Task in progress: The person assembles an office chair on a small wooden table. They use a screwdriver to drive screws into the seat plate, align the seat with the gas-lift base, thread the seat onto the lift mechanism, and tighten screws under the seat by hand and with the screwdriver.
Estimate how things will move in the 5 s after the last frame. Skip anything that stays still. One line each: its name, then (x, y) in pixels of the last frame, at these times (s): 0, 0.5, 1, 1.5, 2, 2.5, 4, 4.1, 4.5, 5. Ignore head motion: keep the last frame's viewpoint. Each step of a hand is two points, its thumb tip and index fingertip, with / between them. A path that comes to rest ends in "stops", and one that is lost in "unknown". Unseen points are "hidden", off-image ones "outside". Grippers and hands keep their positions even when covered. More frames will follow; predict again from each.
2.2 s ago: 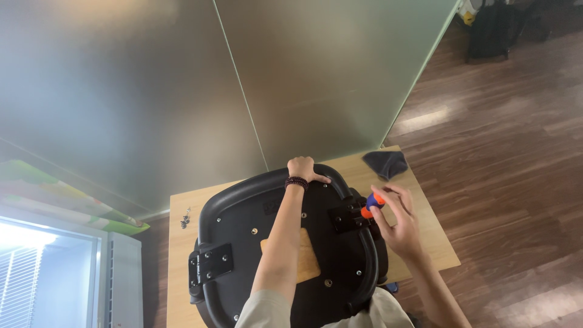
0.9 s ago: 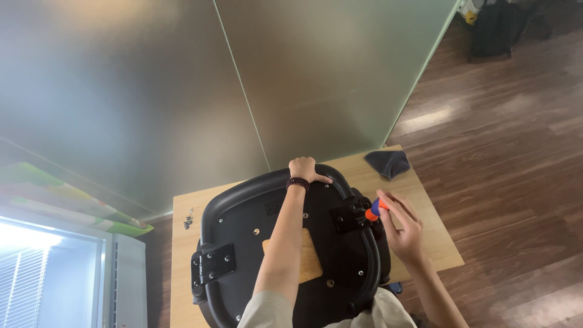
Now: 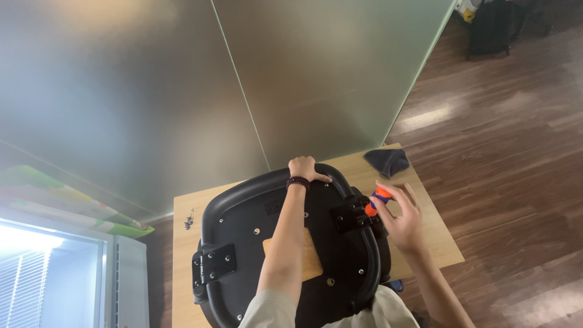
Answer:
orange and blue screwdriver: (373, 206) (367, 205) (367, 201) (366, 202) (368, 206) (367, 204) (377, 178) (375, 180) (373, 182) (364, 187)
right hand: (373, 199)/(378, 182) (372, 201)/(369, 181) (369, 199)/(368, 179) (364, 202)/(372, 185) (373, 204)/(369, 193) (370, 201)/(366, 185) (379, 168)/(381, 154) (377, 170)/(378, 157) (372, 174)/(374, 159) (368, 179)/(362, 165)

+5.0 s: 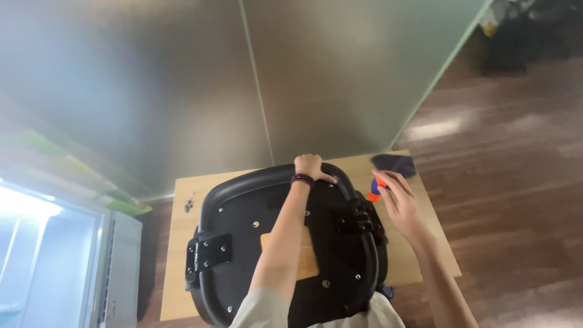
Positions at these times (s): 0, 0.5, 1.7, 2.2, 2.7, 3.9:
orange and blue screwdriver: (374, 193) (376, 190) (382, 192) (396, 201) (398, 202) (393, 203)
right hand: (380, 186)/(375, 171) (383, 185)/(381, 170) (384, 188)/(385, 171) (403, 195)/(403, 178) (406, 195)/(406, 178) (399, 202)/(400, 183)

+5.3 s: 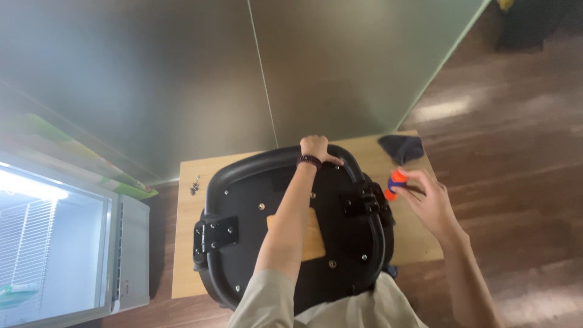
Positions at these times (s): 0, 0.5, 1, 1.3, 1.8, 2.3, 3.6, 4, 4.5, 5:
orange and blue screwdriver: (393, 190) (393, 181) (381, 170) (381, 170) (374, 165) (365, 176) (355, 171) (387, 177) (384, 177) (380, 178)
right hand: (396, 189)/(399, 173) (403, 182)/(412, 164) (384, 169)/(392, 152) (386, 169)/(396, 151) (371, 158)/(386, 148) (368, 172)/(378, 153) (351, 168)/(357, 150) (391, 170)/(395, 153) (387, 173)/(392, 155) (380, 174)/(385, 156)

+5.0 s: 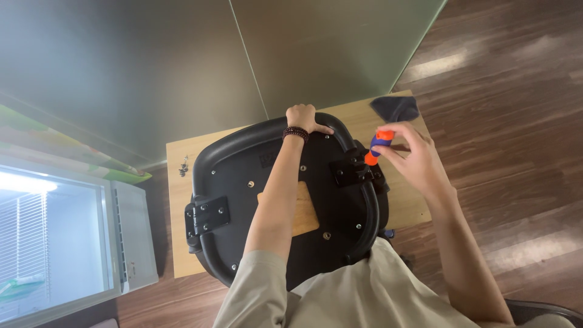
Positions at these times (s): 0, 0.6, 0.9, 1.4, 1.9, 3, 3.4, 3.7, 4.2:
orange and blue screwdriver: (375, 152) (410, 145) (374, 144) (366, 139) (365, 134) (358, 132) (373, 101) (391, 81) (353, 101)
black chair seat with armrests: (286, 201) (287, 202) (287, 202) (292, 201) (297, 194) (293, 204) (316, 183) (337, 169) (314, 178)
left hand: (332, 136)/(307, 125) (332, 135)/(306, 125) (333, 134)/(309, 121) (246, 158)/(227, 137) (213, 203)/(186, 213) (188, 229)/(200, 243) (215, 239)/(218, 248) (277, 254)/(237, 264) (302, 292)/(268, 304)
right hand: (375, 148)/(380, 128) (417, 132)/(419, 107) (353, 146)/(364, 129) (334, 134)/(339, 123) (329, 130)/(340, 132) (323, 135)/(341, 135) (338, 111)/(353, 107) (362, 93)/(370, 85) (319, 94)/(313, 95)

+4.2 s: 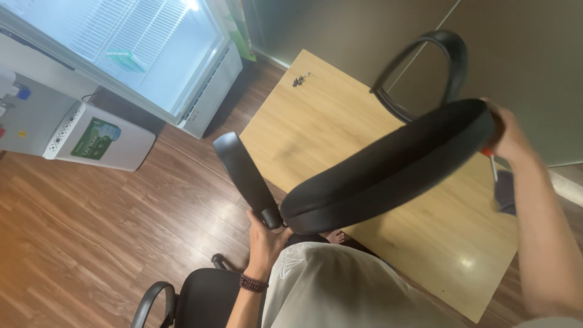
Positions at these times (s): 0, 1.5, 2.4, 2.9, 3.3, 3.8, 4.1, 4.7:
orange and blue screwdriver: (489, 152) (435, 80) (423, 150) (420, 133) (402, 101) (402, 94) (401, 92) (412, 128)
black chair seat with armrests: (381, 170) (351, 131) (339, 121) (338, 115) (348, 125) (344, 125) (346, 121) (339, 116)
left hand: (294, 226)/(267, 206) (303, 208)/(272, 200) (349, 228)/(340, 204) (325, 163)/(300, 110) (313, 183)/(294, 137) (306, 184)/(289, 135) (310, 181)/(288, 135) (317, 184)/(287, 136)
right hand: (470, 117)/(464, 113) (417, 67)/(399, 44) (424, 126)/(432, 116) (401, 108)/(435, 78) (385, 87)/(399, 53) (387, 70)/(397, 55) (387, 65)/(395, 52) (410, 99)/(420, 93)

